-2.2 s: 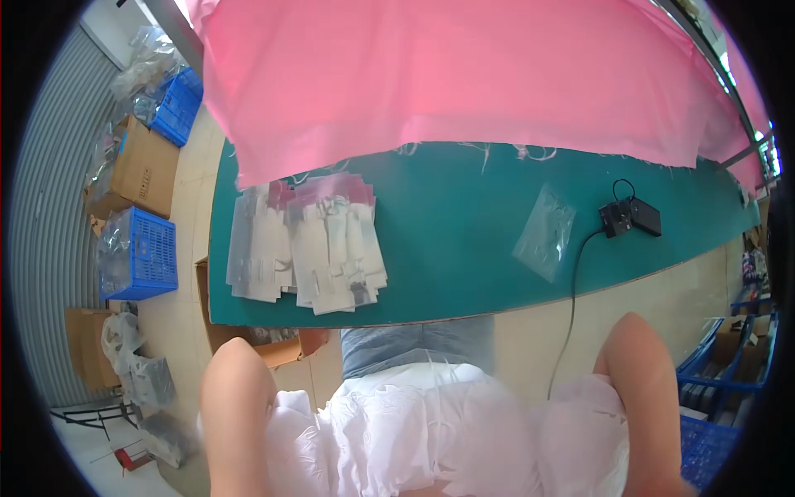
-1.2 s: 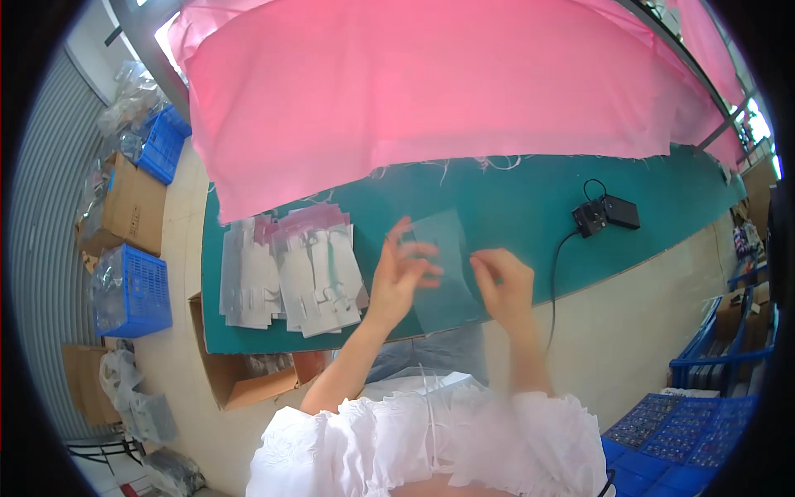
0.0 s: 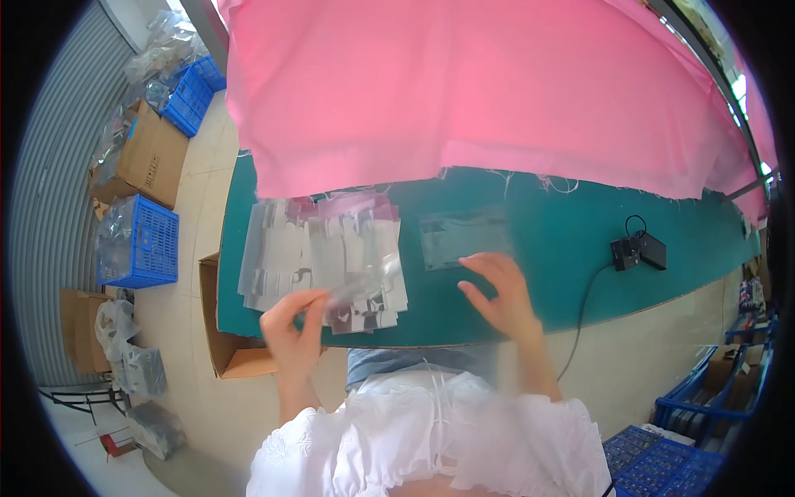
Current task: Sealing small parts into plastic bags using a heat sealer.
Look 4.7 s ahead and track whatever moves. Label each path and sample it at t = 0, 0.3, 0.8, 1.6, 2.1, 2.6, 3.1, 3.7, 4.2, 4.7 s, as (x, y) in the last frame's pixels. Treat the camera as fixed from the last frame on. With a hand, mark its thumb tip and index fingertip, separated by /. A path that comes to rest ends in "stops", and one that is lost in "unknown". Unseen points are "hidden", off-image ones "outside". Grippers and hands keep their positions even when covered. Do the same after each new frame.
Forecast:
clear plastic bag: (356, 271) (429, 347) (442, 332) (465, 347) (470, 353) (463, 352) (460, 352) stops
left hand: (320, 301)/(321, 293) (394, 323)/(404, 314) (446, 310)/(453, 276) (466, 343)/(480, 317) (466, 356)/(473, 338) (453, 355)/(453, 343) (441, 355)/(440, 344) (435, 332)/(453, 302) (454, 330)/(479, 299) (463, 352)/(469, 295)
right hand: (461, 295)/(461, 264) (461, 349)/(459, 303) (477, 304)/(477, 277) (483, 342)/(484, 327) (482, 350)/(485, 342) (484, 349)/(483, 341) (491, 338)/(490, 332) (484, 344)/(480, 327) (471, 332)/(486, 298) (478, 346)/(492, 314)

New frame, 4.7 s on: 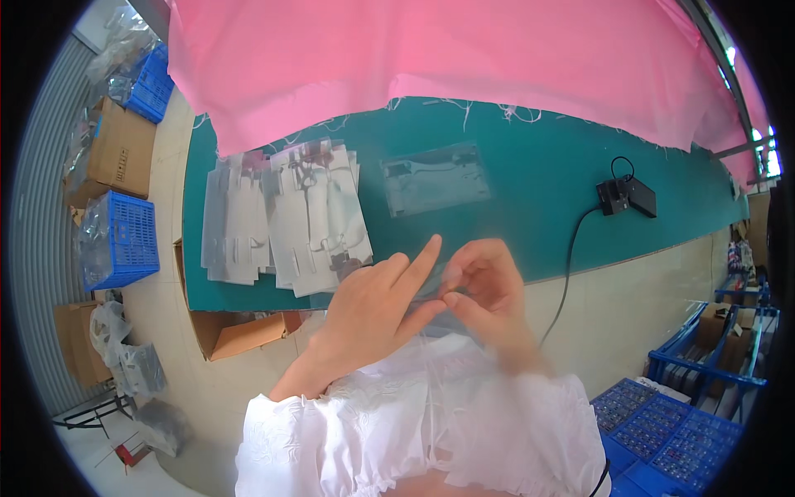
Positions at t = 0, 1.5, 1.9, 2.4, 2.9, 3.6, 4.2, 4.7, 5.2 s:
clear plastic bag: (425, 304) (434, 310) (443, 313) (446, 313) (444, 310) (450, 308) (458, 311) (461, 314) (441, 306)
left hand: (436, 307)/(436, 239) (435, 311)/(436, 300) (431, 309)/(430, 297) (429, 312)/(430, 299) (424, 311)/(427, 296) (422, 310)/(419, 298) (419, 316)/(414, 305) (417, 315)/(409, 310) (388, 288)/(391, 284)
right hand: (451, 299)/(464, 260) (459, 303)/(460, 293) (464, 293)/(466, 284) (473, 287)/(475, 279) (486, 283)/(488, 273) (501, 283)/(506, 272) (519, 281)/(524, 271) (527, 278)/(530, 269) (540, 291)/(541, 279)

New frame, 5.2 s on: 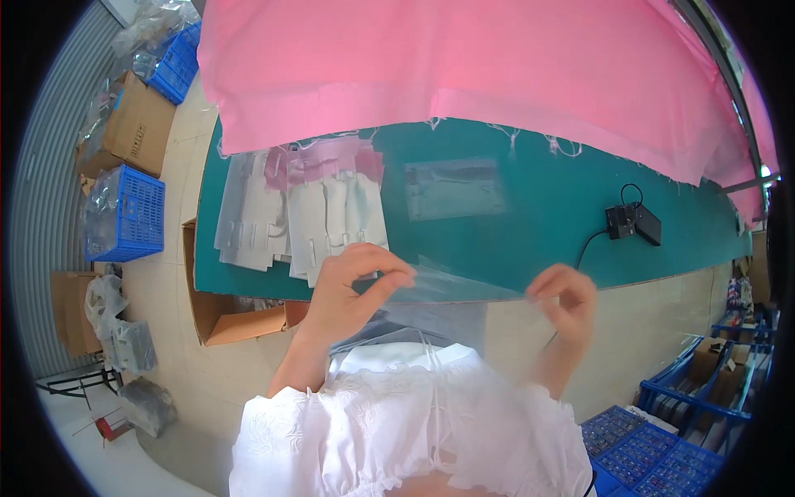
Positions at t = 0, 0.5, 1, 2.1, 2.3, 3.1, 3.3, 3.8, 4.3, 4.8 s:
clear plastic bag: (453, 307) (444, 313) (441, 309) (442, 315) (441, 316) (437, 314) (423, 305) (433, 313) (439, 312) (453, 315)
left hand: (405, 285)/(409, 281) (444, 285)/(452, 270) (452, 302)/(463, 252) (434, 312)/(433, 295) (430, 315)/(432, 296) (414, 304)/(425, 282) (399, 286)/(413, 258) (424, 293)/(446, 267) (447, 312)/(459, 264) (453, 320)/(458, 295)
right hand: (547, 302)/(548, 290) (458, 291)/(468, 273) (466, 294)/(475, 265) (462, 306)/(465, 297) (463, 305)/(465, 296) (487, 291)/(488, 286) (493, 295)/(493, 284) (448, 298)/(463, 278) (464, 305)/(495, 286) (462, 311)/(468, 296)

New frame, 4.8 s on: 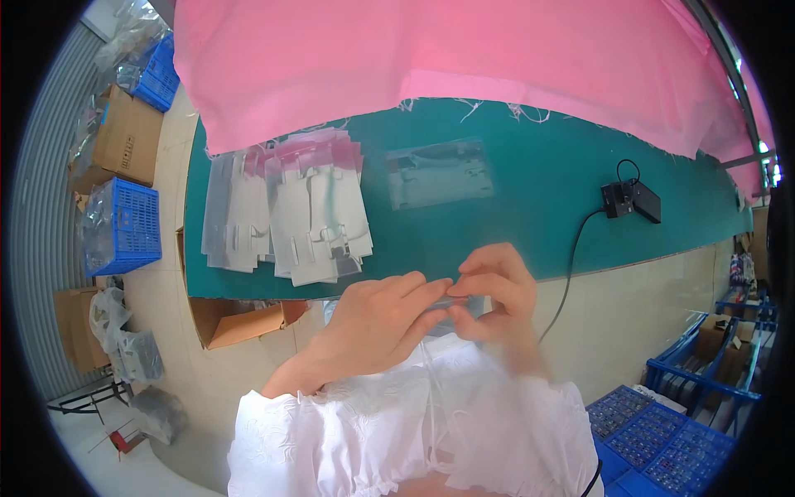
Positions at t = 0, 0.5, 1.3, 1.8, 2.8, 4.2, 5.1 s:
left hand: (439, 315)/(443, 288) (443, 327)/(452, 307) (444, 315)/(451, 277) (444, 324)/(445, 282) (429, 330)/(427, 318) (401, 331)/(408, 318) (375, 324)/(384, 319)
right hand: (448, 304)/(453, 289) (452, 316)/(458, 307) (469, 306)/(470, 295) (457, 323)/(452, 297) (459, 325)/(454, 310) (478, 306)/(476, 298) (478, 303)/(483, 291)

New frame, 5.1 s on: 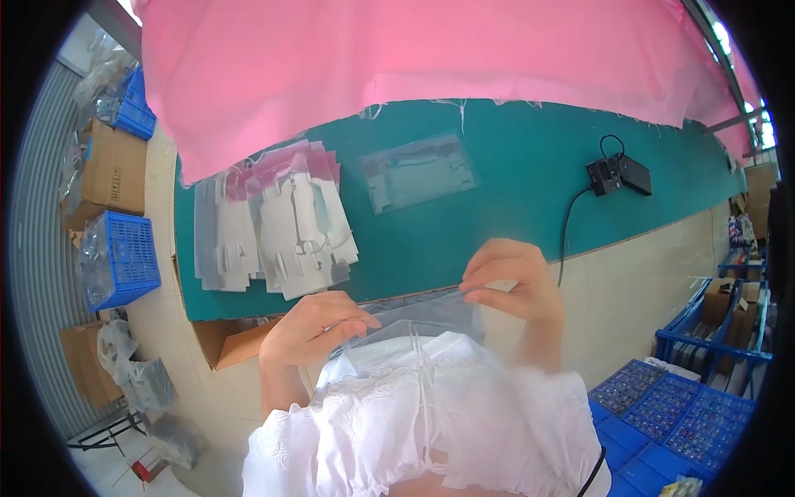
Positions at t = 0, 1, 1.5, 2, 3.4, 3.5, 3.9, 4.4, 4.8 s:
clear plastic bag: (419, 173) (419, 173) (422, 164) (416, 201) (421, 213) stops
clear plastic bag: (420, 314) (423, 167) (420, 160) (414, 198) (416, 208) stops
left hand: (367, 329)/(376, 323) (387, 201)/(390, 192) (386, 192)/(390, 188) (387, 242)/(387, 233) (422, 248)/(414, 213) (419, 244)/(413, 214) (412, 240)/(410, 221) (410, 240)/(411, 222) (401, 245)/(404, 217)
right hand: (468, 299)/(470, 286) (485, 177)/(490, 168) (477, 180)/(476, 172) (468, 223)/(478, 220) (444, 175)/(451, 159) (450, 173)/(460, 164) (458, 180)/(471, 176) (459, 210)/(471, 199) (469, 219)/(478, 210)

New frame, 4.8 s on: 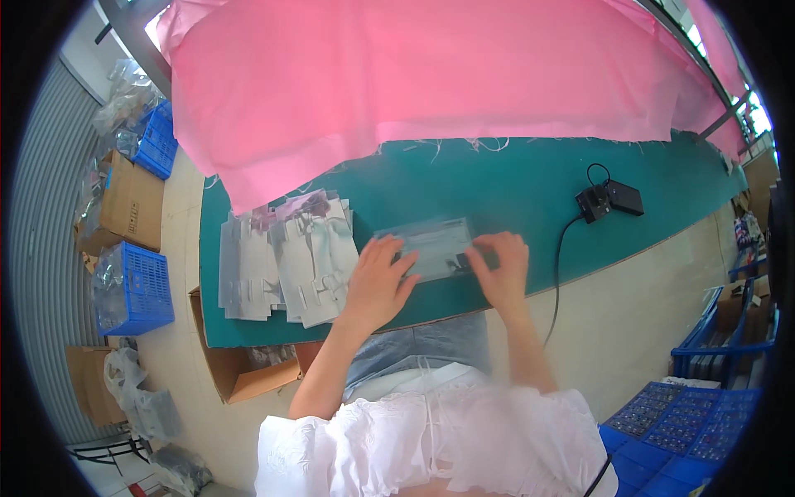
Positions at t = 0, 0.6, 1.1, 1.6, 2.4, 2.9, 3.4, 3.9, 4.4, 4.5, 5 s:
clear plastic bag: hidden (329, 272) (327, 268) (330, 271) (403, 414) (429, 385) (418, 371) (440, 359) (445, 370) (445, 369) (439, 360)
left hand: (409, 280)/(411, 255) (315, 322)/(315, 284) (323, 333)/(326, 294) (318, 319)/(323, 297) (354, 396)/(349, 389) (423, 361)/(420, 339) (410, 351)/(400, 308) (425, 353)/(430, 313) (426, 360)/(432, 335) (426, 360)/(432, 335) (427, 365)/(435, 342)
right hand: (468, 255)/(476, 246) (485, 267)/(486, 261) (472, 282)/(471, 274) (472, 311)/(470, 303) (458, 356)/(467, 340) (446, 349)/(461, 320) (425, 340)/(422, 315) (443, 346)/(433, 328) (445, 353)/(443, 342) (445, 354)/(443, 343) (442, 357)/(446, 349)

